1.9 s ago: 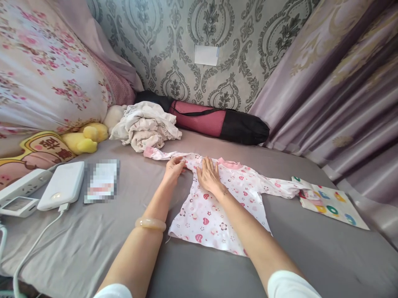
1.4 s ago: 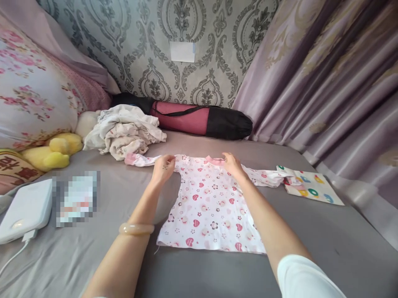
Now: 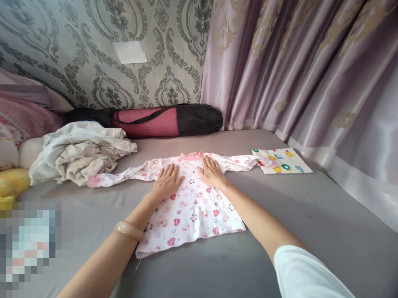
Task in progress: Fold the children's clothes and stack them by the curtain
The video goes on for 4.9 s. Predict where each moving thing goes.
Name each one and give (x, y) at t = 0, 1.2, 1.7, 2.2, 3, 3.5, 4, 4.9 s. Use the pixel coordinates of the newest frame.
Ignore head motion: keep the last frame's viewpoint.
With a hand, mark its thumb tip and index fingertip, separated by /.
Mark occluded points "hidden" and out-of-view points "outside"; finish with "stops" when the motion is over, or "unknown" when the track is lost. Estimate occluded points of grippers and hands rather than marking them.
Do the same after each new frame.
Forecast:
left hand: (182, 177)/(178, 167) (228, 174)/(224, 170) (223, 165)/(222, 165) (222, 169)/(223, 164) (162, 188)/(158, 189) (212, 172)/(214, 170) (223, 166)/(217, 157) (212, 149)/(213, 151)
right hand: (198, 167)/(202, 158) (234, 214)/(241, 224) (241, 220)/(247, 238) (235, 203)/(233, 204) (232, 175)/(229, 171) (240, 162)/(237, 156) (242, 165)/(240, 152) (237, 154)/(238, 140)

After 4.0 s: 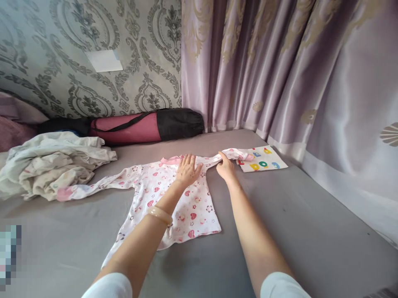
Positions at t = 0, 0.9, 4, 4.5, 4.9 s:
white and pink patterned child's long-sleeve shirt: (173, 199) (172, 199) (163, 201) stops
left hand: (202, 167)/(197, 160) (187, 152)/(191, 154) (139, 152)/(136, 149) (120, 163)/(108, 159) (120, 161)/(116, 162)
right hand: (220, 165)/(219, 153) (212, 155)/(213, 141) (174, 176)/(184, 166) (185, 167)/(186, 161) (177, 167)/(182, 158)

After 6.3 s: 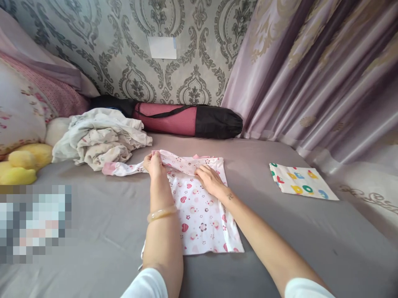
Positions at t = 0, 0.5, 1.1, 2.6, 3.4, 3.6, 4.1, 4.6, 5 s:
left hand: (159, 153)/(156, 152) (166, 143)/(161, 145) (249, 166)/(243, 168) (230, 230)/(237, 229) (211, 176)/(207, 174) (208, 178)/(207, 179) (200, 177)/(203, 177) (203, 180)/(211, 168) (201, 183)/(209, 172)
right hand: (196, 175)/(194, 178) (203, 167)/(202, 160) (240, 165)/(224, 172) (224, 173)/(220, 171) (224, 171)/(222, 171) (224, 171)/(221, 170) (226, 173)/(222, 171) (228, 174)/(221, 167) (226, 173)/(222, 163)

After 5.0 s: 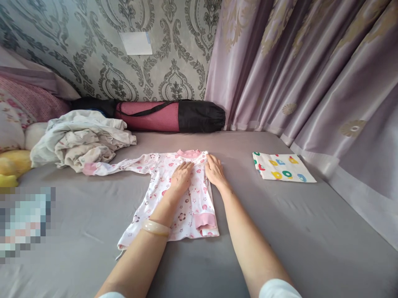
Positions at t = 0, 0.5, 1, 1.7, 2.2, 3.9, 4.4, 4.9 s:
white and pink patterned child's long-sleeve shirt: (179, 192) (179, 189) (176, 189) (176, 190) (176, 189) (176, 187) (171, 197) (183, 195)
left hand: (184, 176)/(193, 164) (185, 175)/(192, 168) (205, 225)/(203, 217) (200, 222)/(202, 221) (211, 243)/(216, 218) (136, 206)/(144, 199) (143, 206)/(141, 209) (160, 203)/(159, 205)
right hand: (208, 164)/(206, 155) (215, 161)/(211, 158) (211, 215)/(213, 210) (218, 198)/(211, 196) (189, 166)/(195, 156) (95, 181)/(95, 178) (129, 121)/(129, 131) (200, 121)/(200, 125)

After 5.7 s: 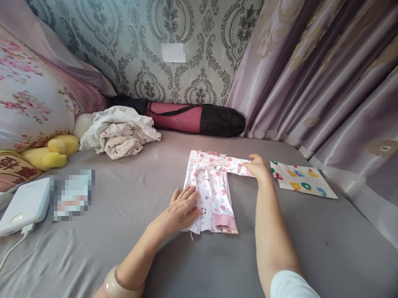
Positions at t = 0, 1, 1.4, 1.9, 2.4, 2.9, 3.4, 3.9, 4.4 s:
left hand: (198, 212)/(201, 196) (201, 152)/(198, 158) (200, 155)/(196, 155) (199, 156)/(195, 155) (200, 156)/(198, 156) (200, 158)/(199, 156) (192, 174)/(189, 177) (190, 202)/(191, 193) (184, 207)/(189, 208)
right hand: (240, 165)/(247, 157) (201, 199)/(193, 202) (201, 200)/(194, 206) (199, 199)/(192, 199) (197, 218)/(193, 215) (194, 217)/(192, 216) (205, 172)/(202, 178) (194, 163)/(196, 156) (192, 162)/(198, 156)

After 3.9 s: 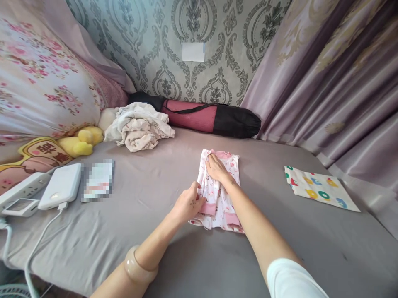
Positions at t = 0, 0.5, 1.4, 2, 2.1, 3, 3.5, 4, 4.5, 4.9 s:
white and pink patterned child's long-sleeve shirt: (218, 189) (218, 189) (218, 187) (218, 187) (218, 188) (219, 187) (220, 191) (223, 202) (218, 184) (217, 183)
left hand: (202, 199)/(204, 190) (197, 203)/(202, 204) (211, 204)/(211, 191) (206, 226)/(208, 200) (194, 225)/(203, 205) (188, 213)/(207, 204) (199, 214)/(208, 212) (207, 202)/(208, 205) (213, 170)/(207, 169) (205, 174)/(200, 163)
right hand: (207, 161)/(208, 155) (205, 161)/(210, 155) (220, 189)/(220, 177) (237, 216)/(232, 197) (246, 232)/(237, 209) (252, 229)/(235, 211) (259, 230)/(239, 221) (255, 227)/(246, 221) (241, 171)/(237, 168) (239, 173)/(240, 169)

